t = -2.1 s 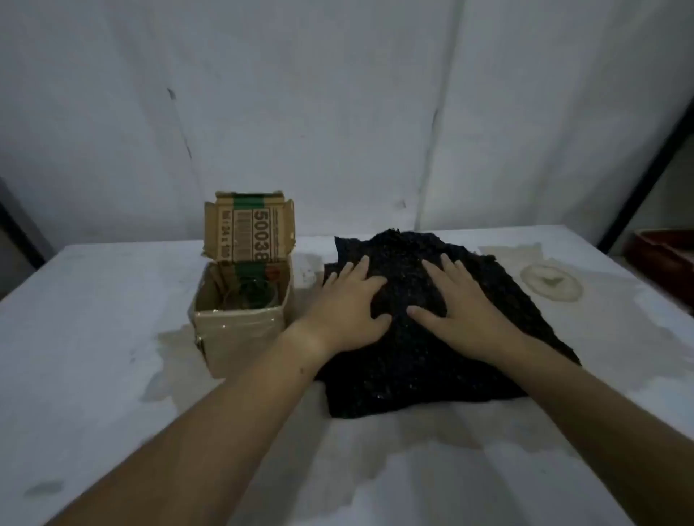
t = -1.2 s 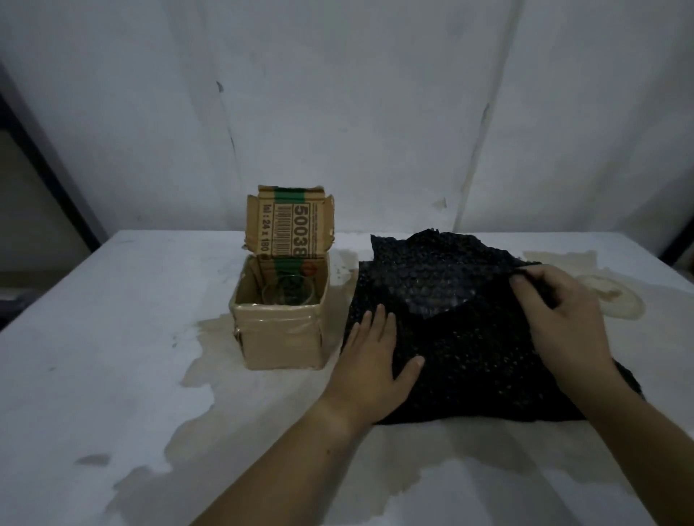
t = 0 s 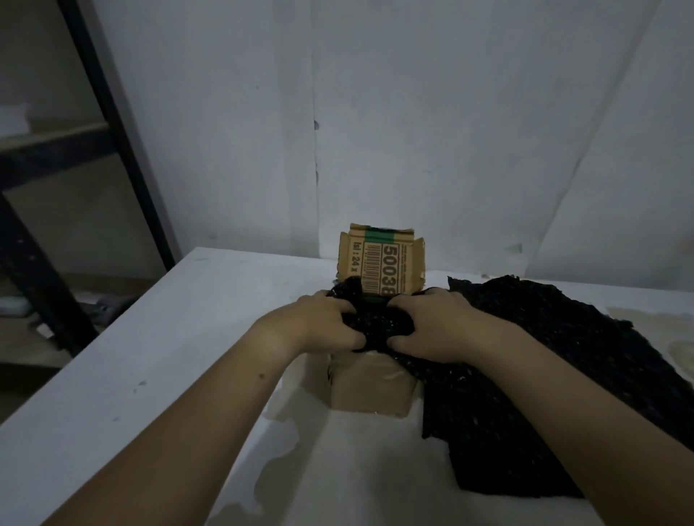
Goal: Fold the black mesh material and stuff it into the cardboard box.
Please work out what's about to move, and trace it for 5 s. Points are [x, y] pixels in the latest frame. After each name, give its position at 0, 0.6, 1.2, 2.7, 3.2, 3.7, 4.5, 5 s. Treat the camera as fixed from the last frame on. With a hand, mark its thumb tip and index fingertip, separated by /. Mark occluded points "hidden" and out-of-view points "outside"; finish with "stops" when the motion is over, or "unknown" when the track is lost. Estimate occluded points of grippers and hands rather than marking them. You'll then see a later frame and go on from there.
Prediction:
left hand: [364, 339]/[362, 311] [354, 312]/[357, 263] [356, 341]/[360, 310] [360, 338]/[355, 327] [353, 343]/[352, 329] [371, 319]/[350, 335] [335, 331]/[338, 326] [369, 348]/[361, 319]
right hand: [382, 338]/[384, 298] [398, 310]/[409, 269] [404, 320]/[391, 296] [369, 318]/[375, 310] [397, 363]/[396, 359] [405, 396]/[421, 381] [405, 350]/[399, 333] [385, 344]/[377, 300]

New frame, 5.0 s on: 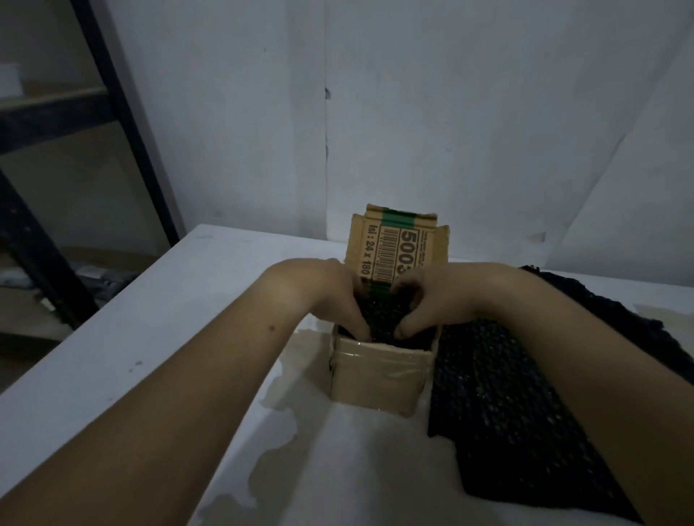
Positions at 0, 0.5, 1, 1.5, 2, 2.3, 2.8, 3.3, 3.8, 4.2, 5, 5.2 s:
black bubble wrap sheet: [385, 322] [384, 321] [384, 322] [400, 329] [400, 329] [400, 329] [400, 329] hidden hidden hidden hidden hidden
black bubble wrap sheet: hidden hidden hidden [528, 381] [528, 381] [538, 383] [565, 378] [433, 264] [374, 291] [382, 307] [388, 309] [389, 311]
left hand: [374, 339]/[368, 308] [364, 339]/[357, 320] [348, 319]/[343, 321] [394, 311]/[401, 282] [518, 422]/[521, 378] [502, 424]/[514, 420] [558, 381]/[589, 369] [368, 240]/[406, 220] [320, 239]/[335, 220] [372, 330]/[383, 309] [378, 327]/[369, 326] [380, 327]/[375, 323]
right hand: [392, 336]/[385, 288] [387, 355]/[385, 291] [419, 333]/[413, 324] [441, 343]/[415, 286] [570, 453]/[569, 382] [590, 464]/[574, 404] [584, 475]/[587, 392] [525, 378]/[507, 327] [413, 329]/[409, 324] [394, 339]/[392, 299] [409, 309]/[406, 278] [417, 311]/[411, 293]

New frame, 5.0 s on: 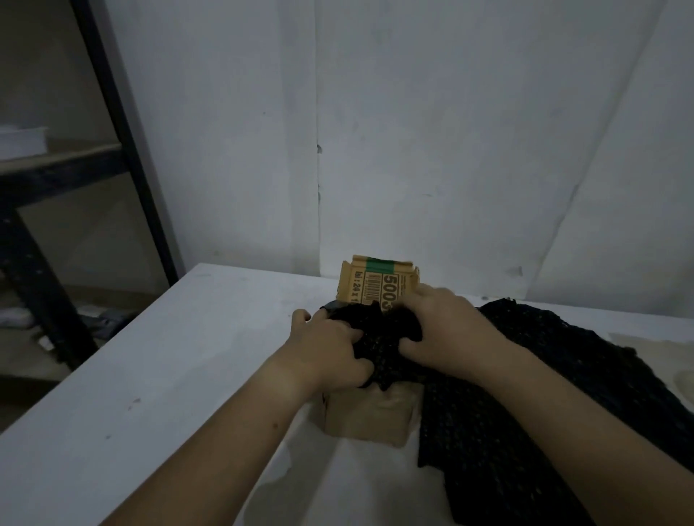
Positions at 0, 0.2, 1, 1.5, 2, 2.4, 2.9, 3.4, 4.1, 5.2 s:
black bubble wrap sheet: [377, 342] [378, 344] [378, 345] [371, 349] [355, 344] [363, 343] [355, 341] [368, 335] [367, 344] [367, 352]
left hand: [367, 359]/[360, 358] [369, 358]/[365, 355] [365, 363]/[360, 359] [359, 347]/[377, 320] [324, 381]/[347, 366] [359, 366]/[345, 388] [326, 356]/[330, 354] [346, 354]/[329, 314] [341, 356]/[343, 345] [345, 373]/[353, 344]
right hand: [395, 341]/[393, 312] [403, 343]/[398, 326] [404, 392]/[408, 400] [392, 398]/[389, 380] [385, 395]/[375, 371] [384, 408]/[399, 406] [381, 403]/[366, 369] [386, 405]/[395, 406] [374, 361]/[372, 327] [371, 371]/[356, 327]

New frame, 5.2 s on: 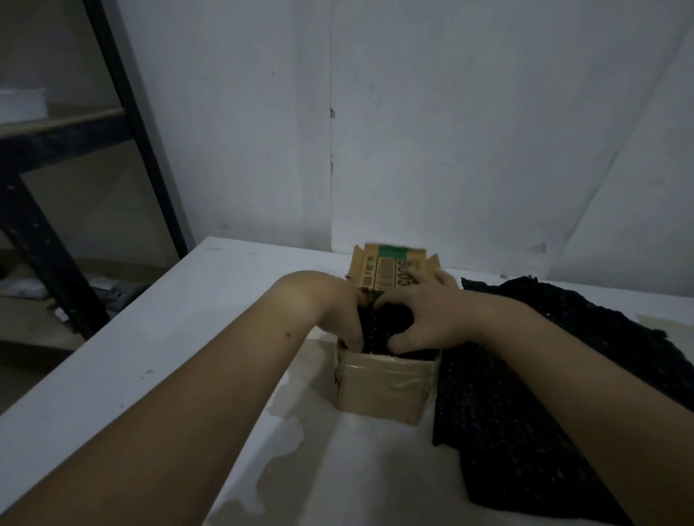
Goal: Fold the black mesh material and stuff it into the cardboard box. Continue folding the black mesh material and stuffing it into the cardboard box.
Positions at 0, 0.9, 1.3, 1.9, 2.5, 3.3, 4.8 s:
black bubble wrap sheet: [382, 329] [394, 331] [390, 332] [394, 332] [394, 338] [394, 338] hidden
large black bubble wrap sheet: [564, 320] [564, 320] [564, 320] [564, 320] [564, 320] outside [375, 319]
left hand: [359, 350]/[367, 320] [362, 341]/[373, 307] [356, 342]/[359, 321] [377, 340]/[375, 313] [546, 455]/[546, 405] [610, 407]/[580, 389] [376, 326]/[364, 320]
right hand: [386, 348]/[370, 303] [420, 339]/[410, 312] [414, 353]/[404, 315] [406, 342]/[398, 278] [555, 464]/[551, 383] [660, 419]/[644, 427] [388, 338]/[403, 314]

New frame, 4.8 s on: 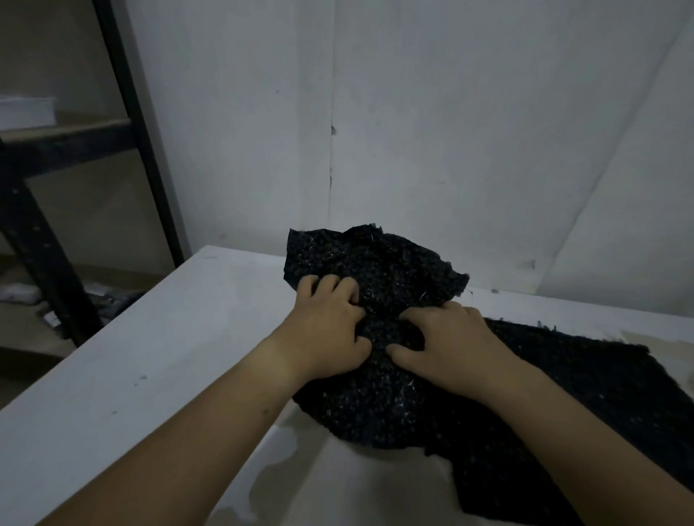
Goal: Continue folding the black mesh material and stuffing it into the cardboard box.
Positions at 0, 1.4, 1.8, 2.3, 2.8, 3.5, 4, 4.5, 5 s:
large black bubble wrap sheet: [374, 325] [373, 345] [379, 359] [371, 352] [380, 363] [383, 358] [376, 348] stops
left hand: [372, 334]/[361, 329] [372, 339]/[380, 301] [373, 337]/[352, 353] [358, 337]/[351, 265] [369, 335]/[350, 341] [369, 335]/[351, 347] [369, 378]/[366, 332] [372, 363]/[363, 346] [371, 364]/[366, 345]
right hand: [384, 346]/[398, 324] [410, 344]/[396, 316] [406, 347]/[401, 327] [396, 350]/[378, 318] [430, 388]/[419, 342] [420, 413]/[421, 357] [414, 408]/[408, 361] [413, 405]/[409, 375] [424, 380]/[395, 360]

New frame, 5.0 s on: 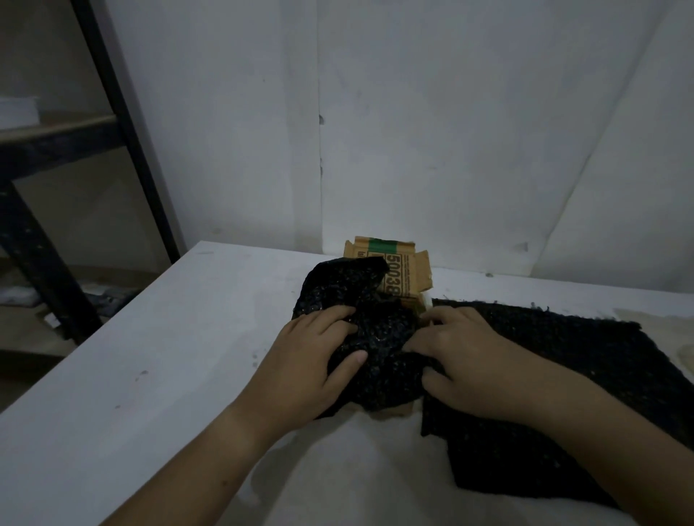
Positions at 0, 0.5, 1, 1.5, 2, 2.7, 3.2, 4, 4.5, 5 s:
large black bubble wrap sheet: [369, 334] [365, 333] [363, 330] [352, 325] [363, 314] [364, 305] [364, 305] [375, 312] [374, 316] [376, 323]
left hand: [364, 350]/[359, 332] [362, 336]/[360, 334] [368, 336]/[365, 322] [324, 357]/[307, 321] [349, 347]/[355, 318] [361, 332]/[352, 280] [372, 330]/[343, 284] [374, 327]/[354, 335] [367, 331]/[373, 301] [364, 331]/[366, 320]
right hand: [416, 363]/[388, 346] [408, 339]/[407, 333] [400, 381]/[418, 379] [403, 339]/[399, 336] [376, 367]/[398, 382] [390, 377]/[367, 362] [399, 371]/[386, 319] [365, 354]/[372, 300] [379, 371]/[380, 303] [380, 377]/[373, 297]

